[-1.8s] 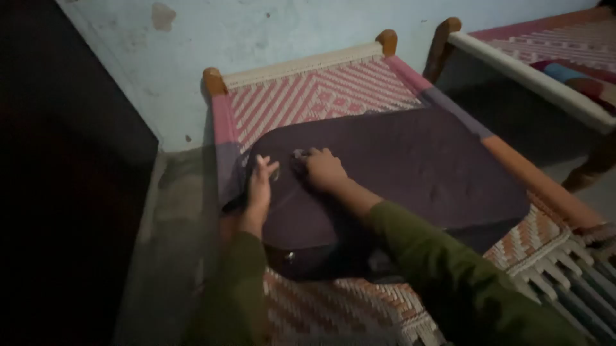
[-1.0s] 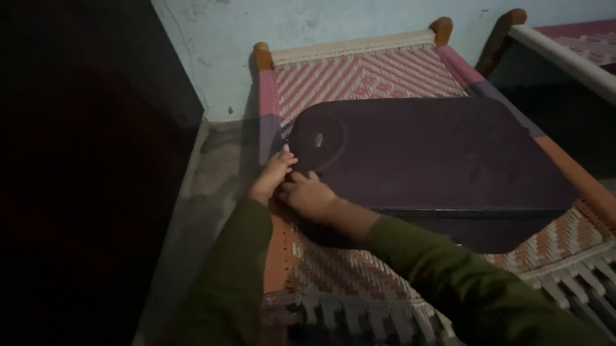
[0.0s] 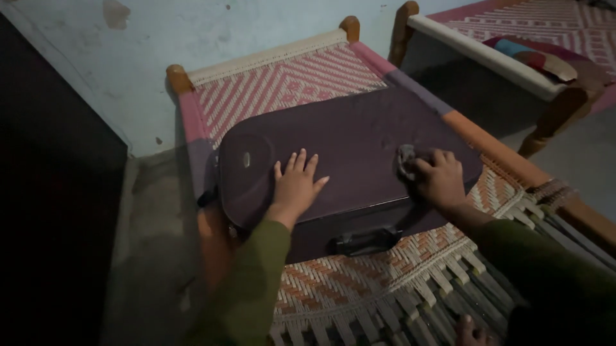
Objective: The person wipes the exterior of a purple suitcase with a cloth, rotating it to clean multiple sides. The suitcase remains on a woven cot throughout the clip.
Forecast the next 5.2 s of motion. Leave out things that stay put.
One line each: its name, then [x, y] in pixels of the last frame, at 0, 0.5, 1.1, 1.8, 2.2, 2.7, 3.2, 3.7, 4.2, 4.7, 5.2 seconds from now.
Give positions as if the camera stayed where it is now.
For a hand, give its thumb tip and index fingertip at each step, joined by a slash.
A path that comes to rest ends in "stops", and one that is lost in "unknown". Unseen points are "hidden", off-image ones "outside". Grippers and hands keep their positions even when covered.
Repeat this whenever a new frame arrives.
grey patterned cloth: [408, 163] [292, 221] [288, 222] [420, 190] [454, 170] [401, 128] [405, 155] [367, 120] [360, 154] [352, 120] [372, 110]
left hand: [326, 178]/[314, 155] [307, 173]/[310, 159] [305, 172]/[309, 162] [311, 171]/[312, 160] [328, 164]/[324, 148] [351, 164]/[346, 144] [344, 157]/[334, 139] [344, 167]/[334, 147] [333, 168]/[324, 151] [334, 170]/[325, 154] [313, 168]/[308, 153]
right hand: [419, 180]/[414, 162] [307, 244]/[292, 226] [305, 242]/[281, 228] [435, 199]/[412, 186] [464, 175]/[457, 157] [398, 137]/[400, 124] [416, 177]/[399, 153] [375, 130]/[366, 117] [372, 167]/[357, 154] [353, 120]/[351, 116] [372, 109]/[376, 103]

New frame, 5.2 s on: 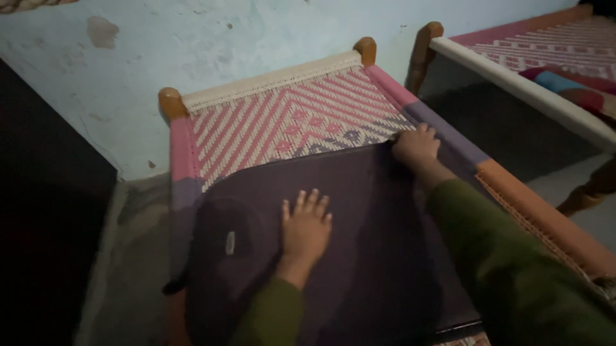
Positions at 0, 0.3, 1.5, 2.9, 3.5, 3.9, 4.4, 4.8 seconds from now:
purple suitcase: [346, 245] [346, 245] [385, 231] [343, 259] [370, 229] [390, 220] [390, 219] [396, 217]
grey patterned cloth: [397, 142] [374, 147] [244, 184] [260, 201] [418, 118] [380, 120] [294, 232] [303, 218]
left hand: [329, 214]/[324, 195] [278, 206]/[261, 189] [219, 204]/[215, 198] [251, 207]/[247, 172] [313, 170]/[291, 155] [326, 153]/[302, 138] [319, 156]/[293, 142] [306, 159]/[282, 149]
right hand: [397, 142]/[402, 134] [372, 145]/[373, 141] [239, 198]/[233, 186] [280, 207]/[259, 193] [399, 146]/[413, 116] [373, 135]/[378, 114] [307, 258]/[293, 233] [320, 235]/[307, 210]

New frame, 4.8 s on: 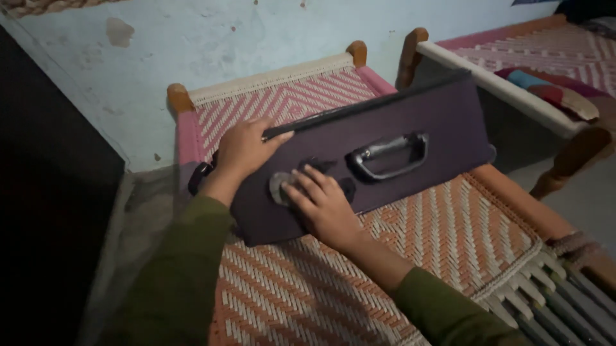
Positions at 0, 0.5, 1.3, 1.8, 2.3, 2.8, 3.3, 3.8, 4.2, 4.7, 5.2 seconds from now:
purple suitcase: [351, 161] [350, 169] [348, 165] [347, 165] [349, 166] [343, 169] [345, 170] [348, 170] [351, 135] [343, 113] [336, 109]
grey patterned cloth: [286, 187] [400, 141] [393, 182] [390, 121] [367, 127] [458, 95] [439, 116] [453, 153] [400, 144] [378, 96] [401, 158]
left hand: [290, 138]/[269, 131] [290, 138]/[271, 128] [288, 135]/[270, 127] [288, 141]/[269, 131] [289, 144]/[270, 136] [289, 143]/[271, 133] [292, 144]/[275, 136] [292, 142]/[274, 135] [284, 102]/[263, 95] [270, 135]/[252, 100] [249, 157]/[206, 139]
right hand: [301, 204]/[289, 179] [412, 159]/[403, 138] [387, 195]/[399, 178] [393, 138]/[402, 121] [370, 142]/[374, 126] [462, 106]/[466, 95] [446, 130]/[447, 110] [450, 156]/[455, 151] [401, 147]/[403, 139] [384, 87]/[388, 74] [412, 137]/[419, 127]

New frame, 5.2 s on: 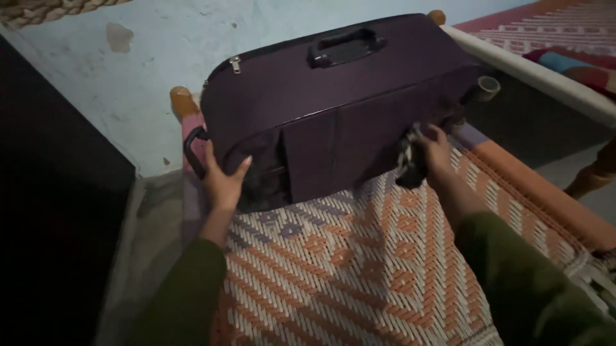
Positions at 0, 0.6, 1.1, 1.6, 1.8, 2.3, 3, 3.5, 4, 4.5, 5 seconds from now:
purple suitcase: [339, 108] [341, 104] [353, 134] [343, 155] [338, 160] [339, 160] [344, 156] [343, 153] [337, 153] [342, 155] [347, 151]
grey patterned cloth: [410, 159] [415, 143] [422, 126] [410, 138] [388, 149] [359, 168] [346, 136] [307, 137] [357, 166] [346, 238] [381, 170]
left hand: [249, 158]/[206, 139] [234, 152]/[216, 150] [218, 142]/[201, 138] [212, 160]/[196, 160] [213, 167]/[197, 169] [212, 162]/[197, 160] [213, 166]/[198, 164] [209, 171]/[194, 171] [201, 168]/[187, 169] stops
right hand: [421, 135]/[429, 125] [418, 111]/[424, 108] [437, 89]/[436, 96] [423, 98]/[446, 95] [380, 152]/[401, 129] [365, 186]/[344, 172] [347, 155]/[348, 125] [312, 143]/[299, 127] [358, 180]/[362, 158] [352, 237]/[356, 218] [392, 161]/[405, 148]

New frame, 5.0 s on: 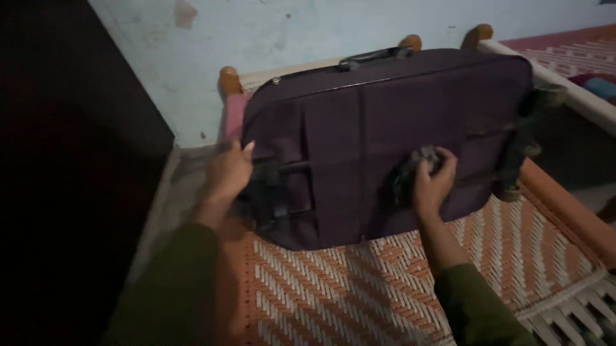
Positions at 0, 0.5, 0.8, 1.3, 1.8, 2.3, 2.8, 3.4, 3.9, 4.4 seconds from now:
purple suitcase: [385, 146] [388, 141] [385, 142] [387, 137] [384, 135] [388, 135] [391, 138] [386, 140] [384, 139] [370, 140]
grey patterned cloth: [416, 168] [296, 174] [305, 178] [295, 159] [294, 168] [295, 170] [400, 141] [406, 169] [413, 163] [312, 200]
left hand: [249, 145]/[235, 144] [253, 149]/[239, 145] [256, 149]/[237, 140] [254, 155]/[241, 149] [257, 158]/[244, 157] [255, 158]/[242, 155] [255, 163]/[242, 158] [258, 162]/[243, 162] stops
right hand: [428, 161]/[443, 149] [302, 187]/[309, 173] [303, 182]/[312, 150] [298, 170]/[306, 139] [300, 166]/[303, 163] [303, 159]/[298, 157] [418, 129]/[428, 131] [420, 161]/[422, 159] [432, 146]/[432, 139] [318, 219]/[317, 202]

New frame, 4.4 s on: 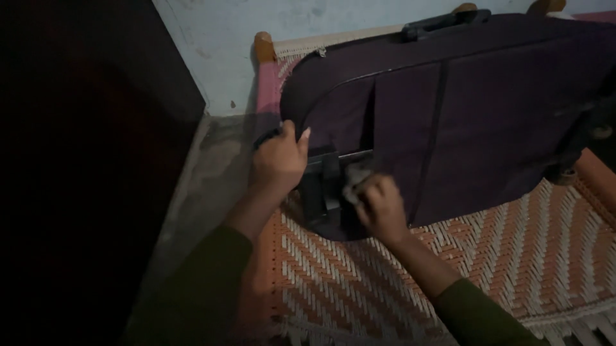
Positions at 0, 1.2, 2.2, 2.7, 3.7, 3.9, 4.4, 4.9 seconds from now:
purple suitcase: [438, 123] [427, 121] [437, 118] [432, 110] [441, 124] [442, 120] [437, 117] [452, 124]
grey patterned cloth: [357, 184] [355, 204] [444, 181] [482, 165] [426, 136] [401, 154] [357, 218] [451, 185]
left hand: [308, 133]/[291, 134] [311, 137]/[297, 139] [313, 145]/[296, 142] [361, 158]/[339, 158] [310, 148]/[273, 140] [293, 163]/[288, 168] [301, 158]/[291, 162] [316, 164]/[303, 161]
right hand: [361, 204]/[363, 186] [371, 231]/[357, 204] [465, 170]/[462, 161] [479, 134]/[492, 141] [357, 123]/[355, 105] [331, 139]/[329, 115] [304, 224]/[311, 197] [377, 168]/[368, 147]

